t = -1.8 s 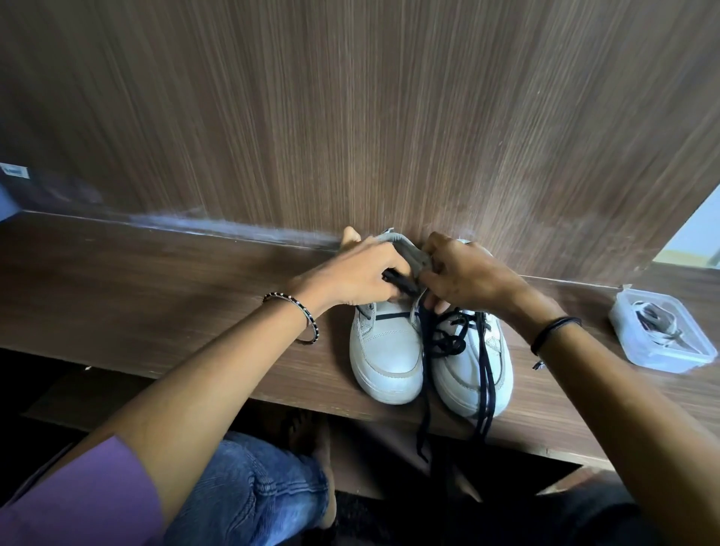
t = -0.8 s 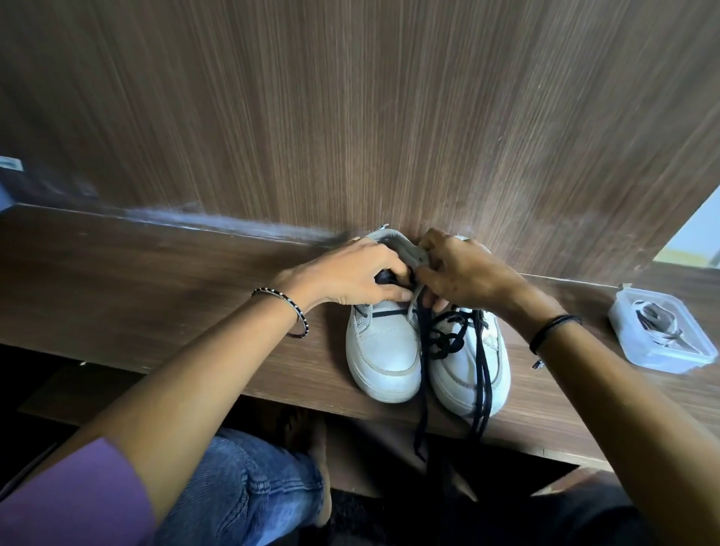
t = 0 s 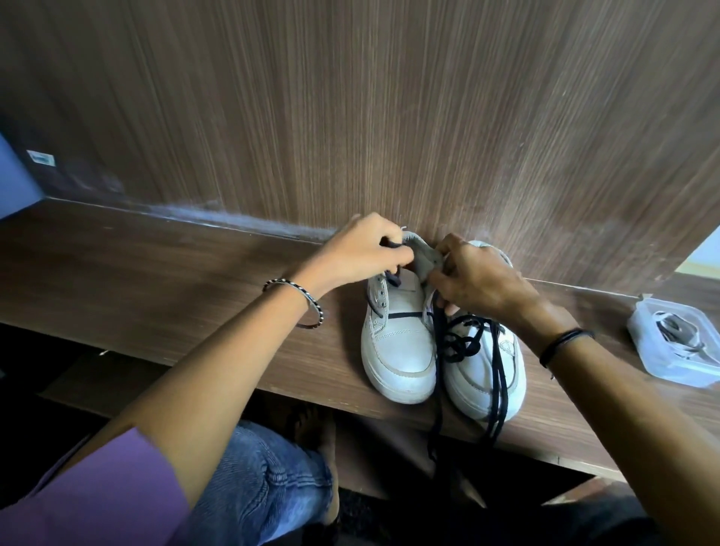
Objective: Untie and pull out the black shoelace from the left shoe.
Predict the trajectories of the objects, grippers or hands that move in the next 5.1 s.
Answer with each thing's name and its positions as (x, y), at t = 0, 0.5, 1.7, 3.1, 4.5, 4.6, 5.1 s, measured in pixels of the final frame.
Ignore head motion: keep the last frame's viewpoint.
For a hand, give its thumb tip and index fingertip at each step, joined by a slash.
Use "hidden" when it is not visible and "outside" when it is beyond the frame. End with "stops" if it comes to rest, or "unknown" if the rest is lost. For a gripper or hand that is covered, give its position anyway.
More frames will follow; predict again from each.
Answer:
black shoelace: (430, 315) (369, 308) (379, 317) (411, 272) (408, 299) (409, 299) (424, 263)
left hand: (404, 256)/(383, 266) (365, 216)/(340, 250) (390, 265)/(398, 261) (385, 282)/(383, 280) (385, 280)/(388, 278) (386, 281)/(388, 278) (390, 279)/(391, 281)
right hand: (425, 261)/(438, 263) (392, 318)/(395, 311) (401, 314)/(388, 301) (453, 241)/(444, 234) (397, 308)/(384, 305) (397, 310)/(384, 304) (449, 258)/(446, 246)

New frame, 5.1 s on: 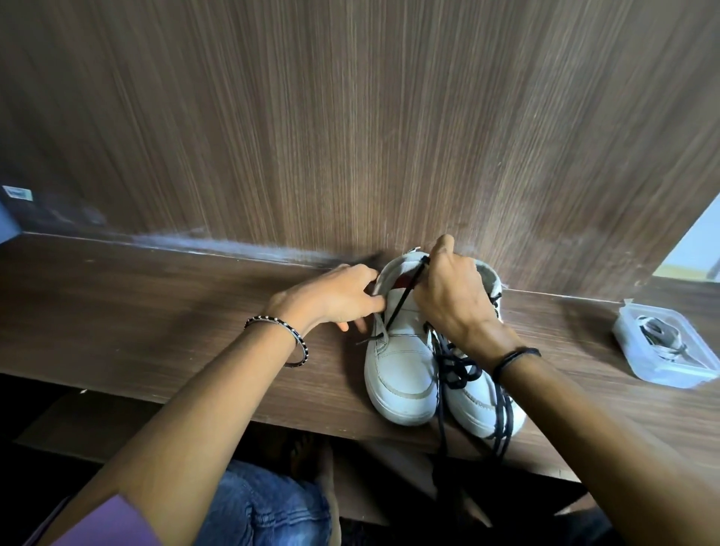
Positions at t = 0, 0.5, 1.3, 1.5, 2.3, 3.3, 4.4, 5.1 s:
white sneaker: (401, 343) (401, 343) (401, 343) (401, 343) (401, 343) (369, 340) (380, 335) (382, 350)
black shoelace: (414, 281) (433, 316) (432, 313) (429, 298) (407, 304) (393, 329) (407, 328) (414, 332)
left hand: (382, 299)/(383, 301) (384, 301)/(375, 296) (407, 232)/(404, 273) (360, 191)/(395, 212) (402, 325)/(409, 309) (392, 266)/(395, 290) (356, 274)/(372, 264) (411, 333)/(397, 328)
right hand: (438, 276)/(434, 264) (422, 254)/(423, 269) (444, 244)/(424, 234) (420, 272)/(424, 268) (412, 293)/(422, 303) (403, 292)/(417, 299) stops

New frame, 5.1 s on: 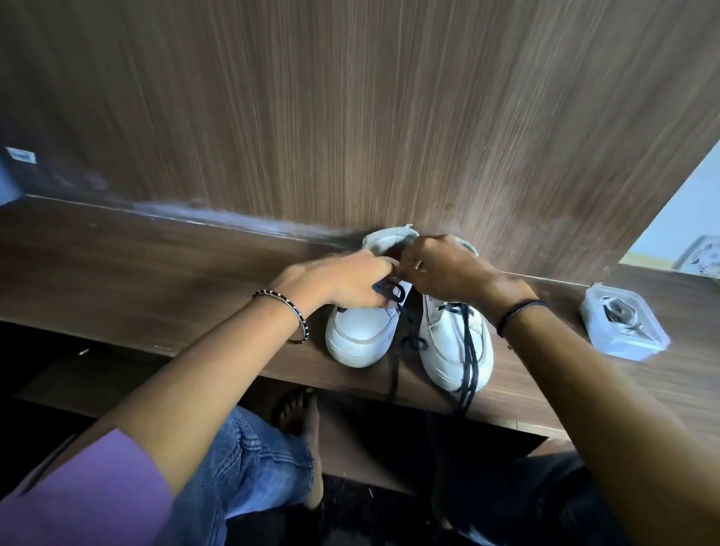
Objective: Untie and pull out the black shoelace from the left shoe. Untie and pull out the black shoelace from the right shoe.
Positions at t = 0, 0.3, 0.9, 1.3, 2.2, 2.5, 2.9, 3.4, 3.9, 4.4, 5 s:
black shoelace: (396, 297) (352, 303) (368, 290) (384, 293) (327, 254) (372, 285) (376, 288) (367, 261) (271, 260) (259, 281) (245, 285)
left hand: (394, 299)/(381, 292) (392, 279)/(378, 286) (390, 281)/(385, 277) (402, 295)/(394, 307) (350, 187)/(340, 201) (394, 294)/(389, 295) (388, 296)/(393, 289) (388, 251)/(372, 260) (301, 243)/(293, 244) (284, 280)/(281, 261) (370, 219)/(365, 227)
right hand: (391, 263)/(403, 274) (394, 264)/(403, 272) (395, 267)/(404, 276) (393, 268)/(401, 277) (393, 268)/(400, 273) (395, 268)/(403, 274) (393, 268)/(403, 275) (401, 269)/(407, 278) (394, 269)/(408, 280) (391, 274)/(398, 280) (439, 258)/(433, 256)

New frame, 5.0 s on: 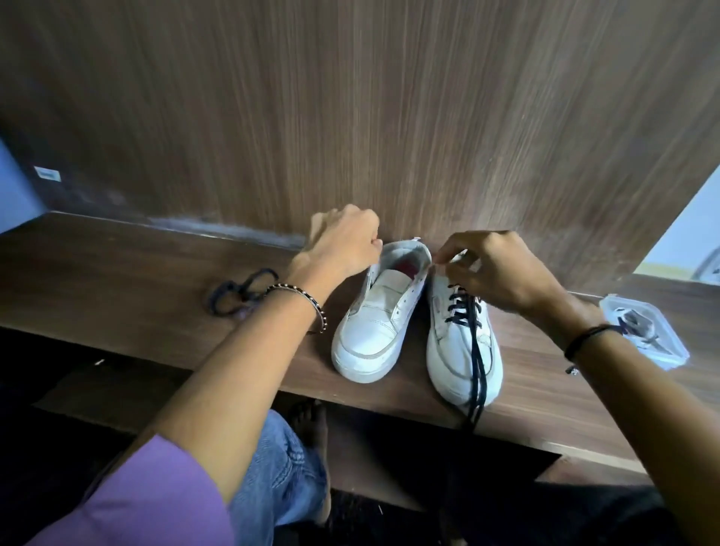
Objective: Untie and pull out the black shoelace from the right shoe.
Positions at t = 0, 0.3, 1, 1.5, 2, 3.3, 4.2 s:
black shoelace: (468, 315) (468, 315) (480, 306) (471, 302) (478, 301) (477, 292) (467, 299)
left hand: (376, 232)/(371, 239) (448, 257)/(447, 254) (459, 284)/(458, 286) (458, 273)/(458, 278) (460, 278)/(465, 272) (433, 179)/(432, 221) (446, 251)/(444, 253)
right hand: (444, 269)/(439, 267) (485, 270)/(482, 266) (480, 286)/(465, 274) (474, 285)/(480, 281) (485, 268)/(489, 271) (498, 254)/(501, 266) (485, 252)/(478, 258)

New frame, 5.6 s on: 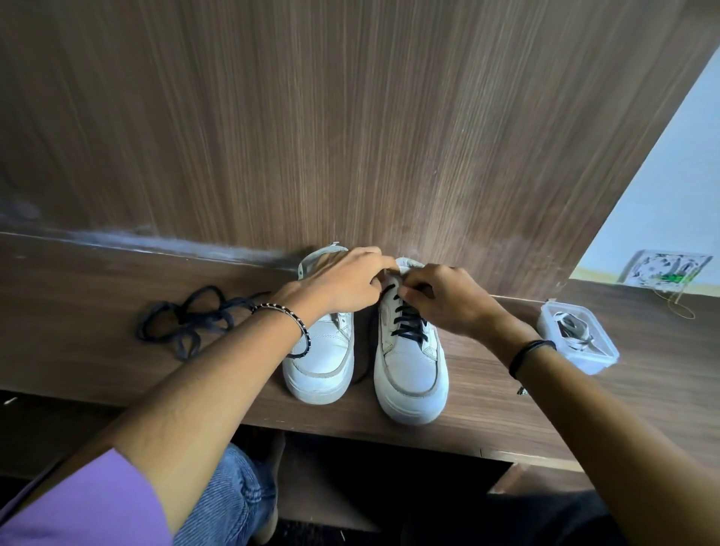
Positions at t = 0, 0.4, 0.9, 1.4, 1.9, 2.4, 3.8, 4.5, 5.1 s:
left hand: (373, 274)/(402, 268) (377, 278)/(395, 272) (371, 279)/(389, 281) (382, 271)/(374, 289) (392, 269)/(378, 289) (384, 274)/(385, 285) (419, 291)/(409, 291) (413, 268)/(418, 266) (421, 267)/(420, 283)
right hand: (403, 286)/(408, 297) (416, 270)/(413, 271) (422, 282)/(409, 266) (413, 292)/(402, 286) (414, 293)/(391, 289) (468, 226)/(480, 211) (445, 263)/(459, 286) (428, 274)/(436, 291) (426, 270)/(432, 289)

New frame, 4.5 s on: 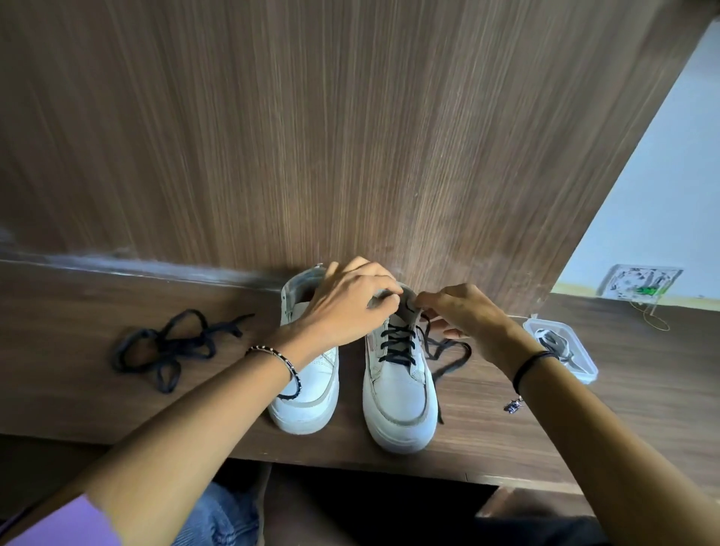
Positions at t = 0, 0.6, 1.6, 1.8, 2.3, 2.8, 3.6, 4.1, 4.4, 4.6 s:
left hand: (396, 291)/(401, 288) (404, 290)/(404, 305) (382, 259)/(368, 255) (372, 273)/(380, 266) (390, 312)/(400, 308) (357, 252)/(363, 249) (386, 288)/(379, 303) (378, 297)/(382, 302) (387, 294)/(383, 301) (378, 295)/(382, 302)
right hand: (411, 296)/(420, 312) (409, 292)/(416, 309) (409, 293)/(418, 311) (403, 292)/(417, 314) (410, 290)/(420, 311) (409, 294)/(415, 315) (394, 328)/(400, 344) (433, 273)/(431, 278) (398, 285)/(400, 289) (392, 322)/(383, 317)

